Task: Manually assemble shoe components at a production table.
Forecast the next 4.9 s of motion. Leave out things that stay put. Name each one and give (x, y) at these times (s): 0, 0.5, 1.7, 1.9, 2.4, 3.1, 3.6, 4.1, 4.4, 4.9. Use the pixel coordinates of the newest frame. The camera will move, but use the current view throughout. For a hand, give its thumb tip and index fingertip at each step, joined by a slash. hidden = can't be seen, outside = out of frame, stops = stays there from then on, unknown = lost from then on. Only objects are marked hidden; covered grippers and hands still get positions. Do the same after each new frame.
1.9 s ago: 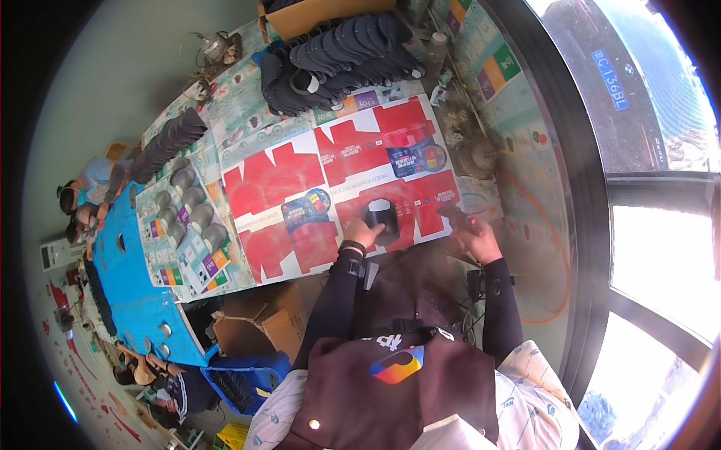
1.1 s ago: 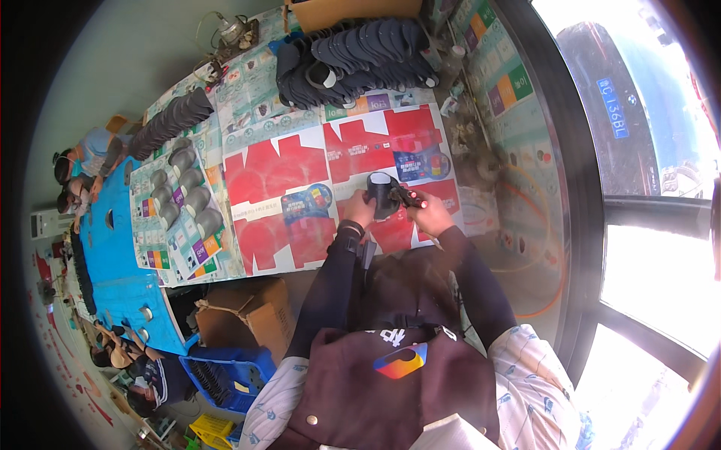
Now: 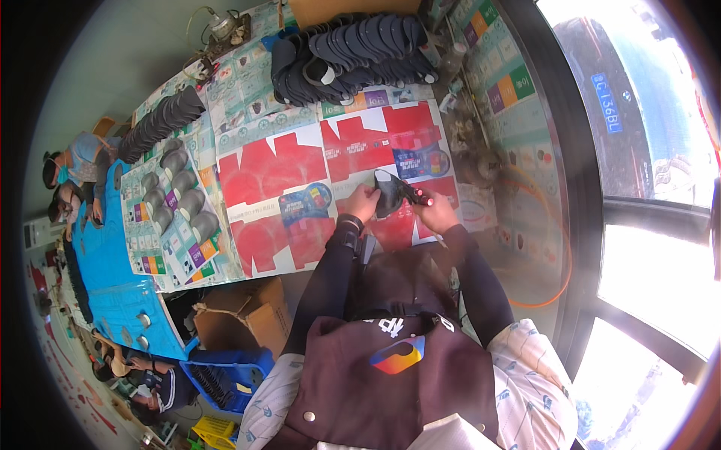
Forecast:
black glue spray gun: (415, 195) (414, 195) (418, 201) (413, 215) (406, 200) (400, 188) (401, 191) (403, 206) (411, 204) (434, 204)
dark shoe piece with white patch: (388, 193) (384, 194) (388, 194) (388, 193) (380, 194) (378, 193) (378, 193) (379, 195) (380, 192) (254, 243)
left hand: (377, 188)/(369, 190) (373, 185)/(366, 184) (377, 185)/(370, 184) (379, 186)/(370, 185) (364, 187)/(356, 185) (329, 186)/(327, 183) (336, 184)/(335, 181) (353, 187)/(350, 190) (357, 184)/(352, 189) (259, 236)/(253, 229)
right hand: (415, 201)/(418, 194) (415, 207)/(416, 197) (425, 208)/(426, 198) (418, 219)/(418, 212) (409, 210)/(408, 201) (400, 196)/(402, 197) (402, 201)/(402, 198) (404, 210)/(404, 203) (414, 214)/(414, 205) (443, 217)/(437, 209)

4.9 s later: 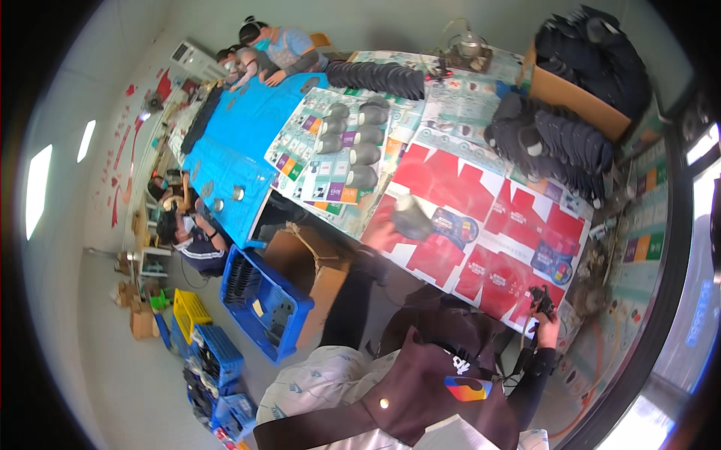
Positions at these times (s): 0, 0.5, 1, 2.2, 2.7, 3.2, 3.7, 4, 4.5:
black glue spray gun: (542, 303) (526, 288) (511, 281) (504, 327) (532, 305) (529, 293) (499, 274) stops
dark shoe piece with white patch: (411, 218) (328, 165) (336, 160) stops
dark shoe piece with white patch: hidden hidden hidden (476, 188) (485, 258) (493, 268) (476, 260) stops
left hand: (408, 219)/(406, 211) (324, 178)/(324, 177) (339, 192)/(335, 192) (470, 201)/(479, 191) (479, 252)/(477, 243) (486, 263)/(478, 257) (467, 252)/(462, 249) (471, 250)/(470, 248) (476, 257)/(475, 251)
right hand: (541, 317)/(541, 308) (523, 297)/(523, 289) (503, 285)/(506, 280) (495, 331)/(501, 327) (527, 312)/(530, 303) (526, 302)/(530, 296) (500, 280)/(503, 276) (498, 273)/(501, 272) (501, 277)/(505, 278)

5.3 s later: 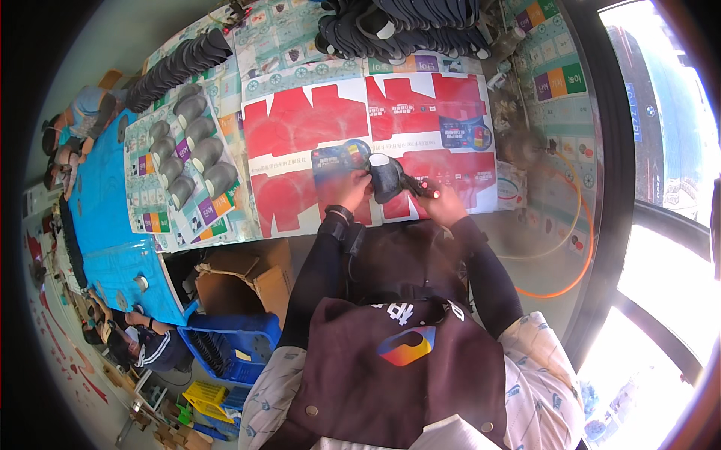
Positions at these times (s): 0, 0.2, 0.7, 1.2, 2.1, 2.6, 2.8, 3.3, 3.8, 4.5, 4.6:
black glue spray gun: (417, 186) (411, 188) (419, 188) (424, 181) (403, 169) (402, 161) (403, 173) (403, 175) (423, 160) (455, 180) (452, 180)
dark shoe piece with white patch: (385, 178) (385, 178) (388, 177) (389, 178) (383, 178) (383, 178) (383, 178) (383, 178) (375, 177) (230, 201) (219, 206)
left hand: (371, 173)/(369, 170) (369, 172)/(369, 171) (370, 172)/(369, 171) (378, 172)/(372, 168) (334, 184)/(334, 176) (298, 181)/(300, 176) (304, 174)/(306, 170) (333, 177)/(332, 176) (353, 175)/(347, 178) (229, 212)/(232, 211) (216, 218)/(219, 216)
right hand: (420, 192)/(422, 185) (416, 190)/(418, 185) (420, 196)/(418, 187) (429, 189)/(431, 182) (411, 178)/(409, 176) (407, 174)/(408, 177) (409, 183)/(409, 185) (414, 183)/(407, 175) (432, 172)/(428, 159) (454, 188)/(449, 180) (451, 190)/(447, 182)

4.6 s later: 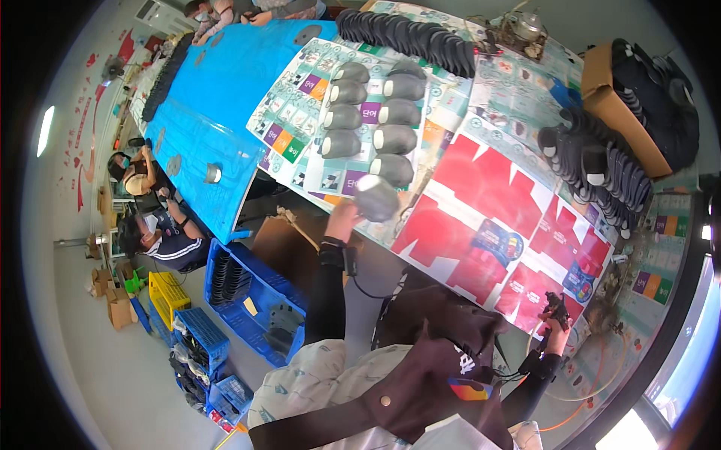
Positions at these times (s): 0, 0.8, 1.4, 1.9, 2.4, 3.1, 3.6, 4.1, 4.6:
black glue spray gun: (555, 309) (541, 307) (548, 329) (550, 337) (549, 333) (540, 339) (557, 311) (551, 311) (551, 334)
dark shoe piece with white patch: (375, 198) (334, 181) stops
dark shoe piece with white patch: hidden hidden hidden hidden (579, 145) (557, 140) (525, 223) (420, 281) (498, 280)
left hand: (356, 202)/(359, 202) (354, 206)/(356, 203) (543, 163)/(534, 157) (588, 145)/(597, 142) (578, 143)/(583, 128) (577, 158)/(577, 155) (519, 218)/(516, 199) (415, 269)/(407, 266) (498, 273)/(490, 267)
right hand: (551, 316)/(551, 308) (532, 313)/(537, 307) (541, 337)/(544, 331) (545, 344)/(547, 338) (544, 340)/(547, 334) (535, 345)/(538, 339) (550, 317)/(551, 311) (543, 316)/(546, 308) (544, 344)/(549, 336)

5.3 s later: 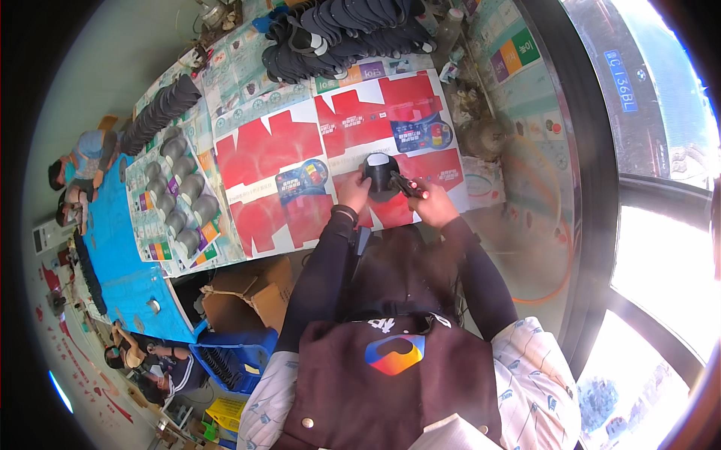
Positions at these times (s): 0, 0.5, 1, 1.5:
right hand: (412, 195)/(413, 188) (404, 180)/(408, 174) (416, 183)/(418, 175) (411, 194)/(414, 189)

